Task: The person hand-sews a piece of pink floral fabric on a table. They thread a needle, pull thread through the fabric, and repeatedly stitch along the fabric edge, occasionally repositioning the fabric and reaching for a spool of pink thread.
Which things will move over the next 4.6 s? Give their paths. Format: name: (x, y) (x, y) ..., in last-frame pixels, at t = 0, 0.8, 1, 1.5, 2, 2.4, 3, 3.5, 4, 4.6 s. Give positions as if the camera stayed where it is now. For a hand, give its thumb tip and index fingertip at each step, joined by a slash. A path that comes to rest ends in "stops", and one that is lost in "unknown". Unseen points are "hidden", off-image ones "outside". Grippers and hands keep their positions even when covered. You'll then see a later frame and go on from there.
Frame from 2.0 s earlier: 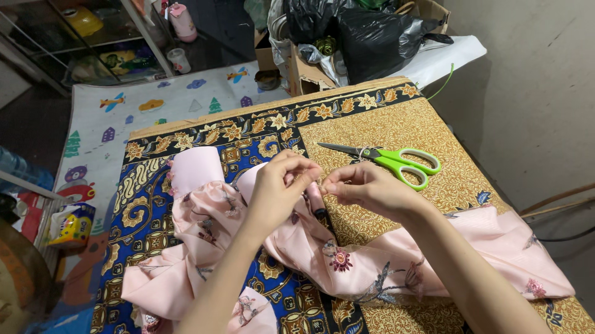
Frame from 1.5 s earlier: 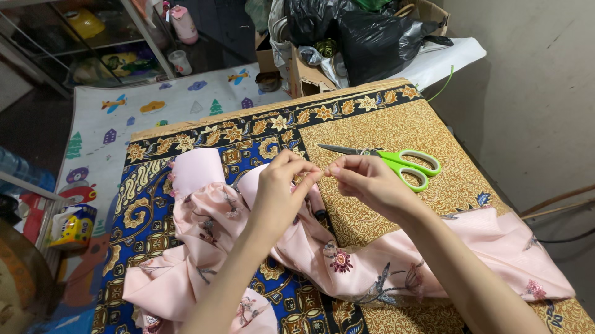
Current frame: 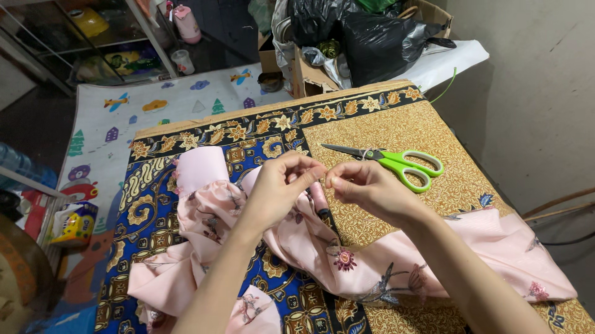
sewing needle with pink thread: (327, 175) (330, 173) (333, 167) (332, 175) (335, 166) (333, 177) (332, 164) (325, 164) (322, 168) (324, 169)
left hand: (321, 173)/(324, 171) (323, 173)/(323, 169) (326, 172)/(324, 167) (325, 174)/(325, 168) (328, 172)/(326, 169) (326, 176)/(324, 170) (325, 168)/(332, 165) (317, 161)/(318, 160) stops
right hand: (333, 183)/(328, 188) (334, 183)/(328, 189) (342, 167)/(336, 170) (337, 187)/(332, 190) (344, 165)/(340, 174) (335, 187)/(335, 196) (339, 170)/(336, 179) (331, 177)/(330, 181) (327, 183)/(326, 185) (328, 182)/(329, 185)

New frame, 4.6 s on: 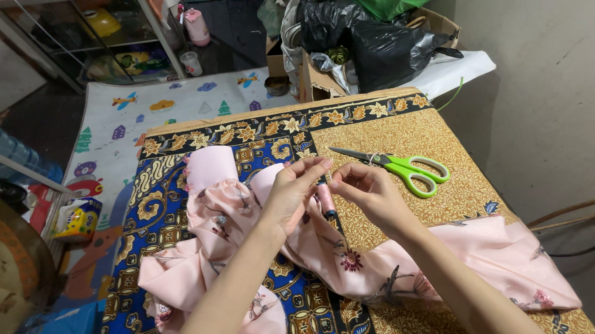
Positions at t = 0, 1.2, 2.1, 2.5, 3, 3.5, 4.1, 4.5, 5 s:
sewing needle with pink thread: (330, 173) (335, 168) (331, 160) (342, 166) (348, 169) (361, 162) (345, 174) (335, 173) (329, 183)
left hand: (323, 166)/(325, 165) (325, 164)/(339, 166) (327, 167)/(337, 169) (330, 171)/(341, 170) (339, 174)/(343, 178) (335, 175)/(339, 181) (331, 175)/(338, 179) (324, 174)/(330, 179) (322, 181)/(326, 183)
right hand: (334, 185)/(334, 188) (338, 180)/(337, 183) (337, 177)/(336, 182) (337, 179)/(333, 162) (350, 164)/(346, 165) (383, 143)/(381, 145) (357, 168)/(350, 163) (345, 171)/(332, 161) (332, 185)/(335, 195)

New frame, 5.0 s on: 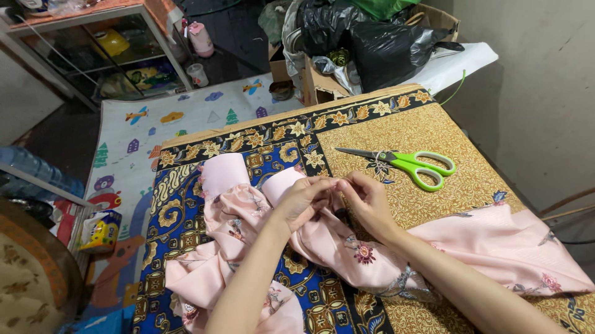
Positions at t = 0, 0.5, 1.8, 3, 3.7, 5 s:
sewing needle with pink thread: (338, 183) (342, 183) (364, 168) (351, 176) (345, 180) (341, 182)
right hand: (341, 184)/(345, 194) (342, 186)/(344, 193) (395, 151)/(385, 157) (363, 166)/(361, 173) (350, 178)/(350, 164) (345, 182)/(348, 187)

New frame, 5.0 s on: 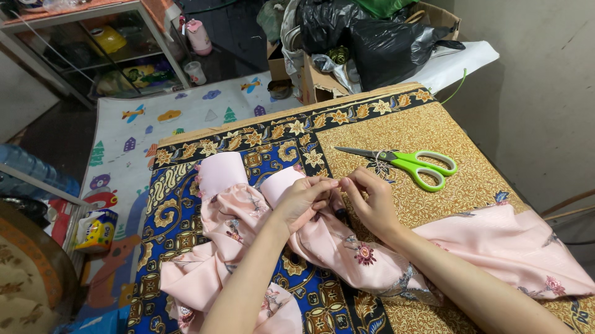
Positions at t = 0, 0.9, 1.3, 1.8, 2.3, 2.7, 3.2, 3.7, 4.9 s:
sewing needle with pink thread: (340, 182) (352, 173) (345, 180) (344, 178) (350, 175) (352, 175) (355, 174) (345, 177) (342, 180)
right hand: (344, 181)/(347, 186) (365, 162)/(363, 171) (364, 168)/(355, 155) (348, 181)/(344, 185) (363, 166)/(357, 171) (368, 161)/(360, 170) (372, 159)/(364, 166) (354, 172)/(342, 175) (347, 176)/(347, 185)

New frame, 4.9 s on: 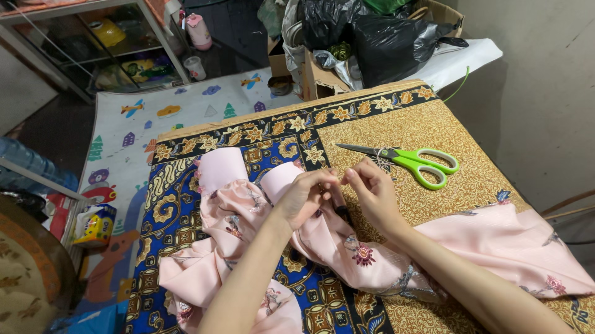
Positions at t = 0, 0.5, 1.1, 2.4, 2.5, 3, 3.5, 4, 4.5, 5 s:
sewing needle with pink thread: (342, 177) (339, 173) (347, 171) (347, 171) (347, 172) (350, 173) (347, 172) (351, 171) (341, 165) (338, 163)
left hand: (331, 175)/(334, 176) (328, 169)/(336, 164) (339, 173)/(330, 170) (343, 178)/(350, 175) (344, 180)/(350, 178) (343, 178)/(349, 177) (345, 178)/(349, 178) (346, 181)/(351, 175) (336, 170)/(340, 166) (333, 167)/(337, 164)
right hand: (348, 173)/(347, 183) (344, 180)/(342, 194) (356, 171)/(348, 166) (354, 173)/(351, 173) (353, 174)/(350, 175) (361, 167)/(348, 165) (353, 171)/(347, 178) (355, 171)/(351, 169) (371, 155)/(368, 151) (436, 173)/(434, 167)

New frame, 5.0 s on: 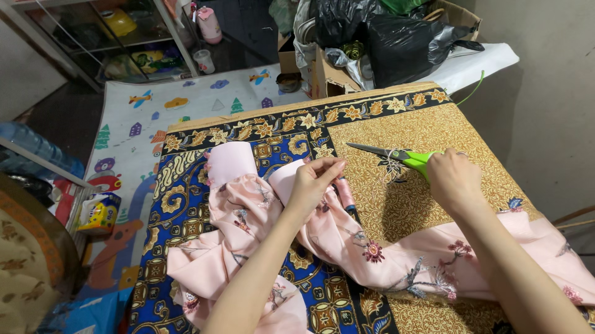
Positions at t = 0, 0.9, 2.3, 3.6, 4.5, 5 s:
green-handled scissors: (415, 160) (387, 158) (388, 177) (405, 151) (422, 150) (425, 152)
sewing needle with pink thread: (345, 162) (325, 143) (320, 150) (325, 148) (324, 145) (334, 149)
left hand: (340, 166)/(344, 164) (318, 148)/(322, 143) (313, 154)/(320, 152) (313, 150)/(320, 149) (318, 149)/(324, 147) (328, 153)/(335, 150)
right hand: (443, 177)/(441, 170) (380, 180)/(395, 181) (390, 200)/(410, 200) (399, 172)/(414, 173) (435, 169)/(449, 164) (346, 182)/(336, 159)

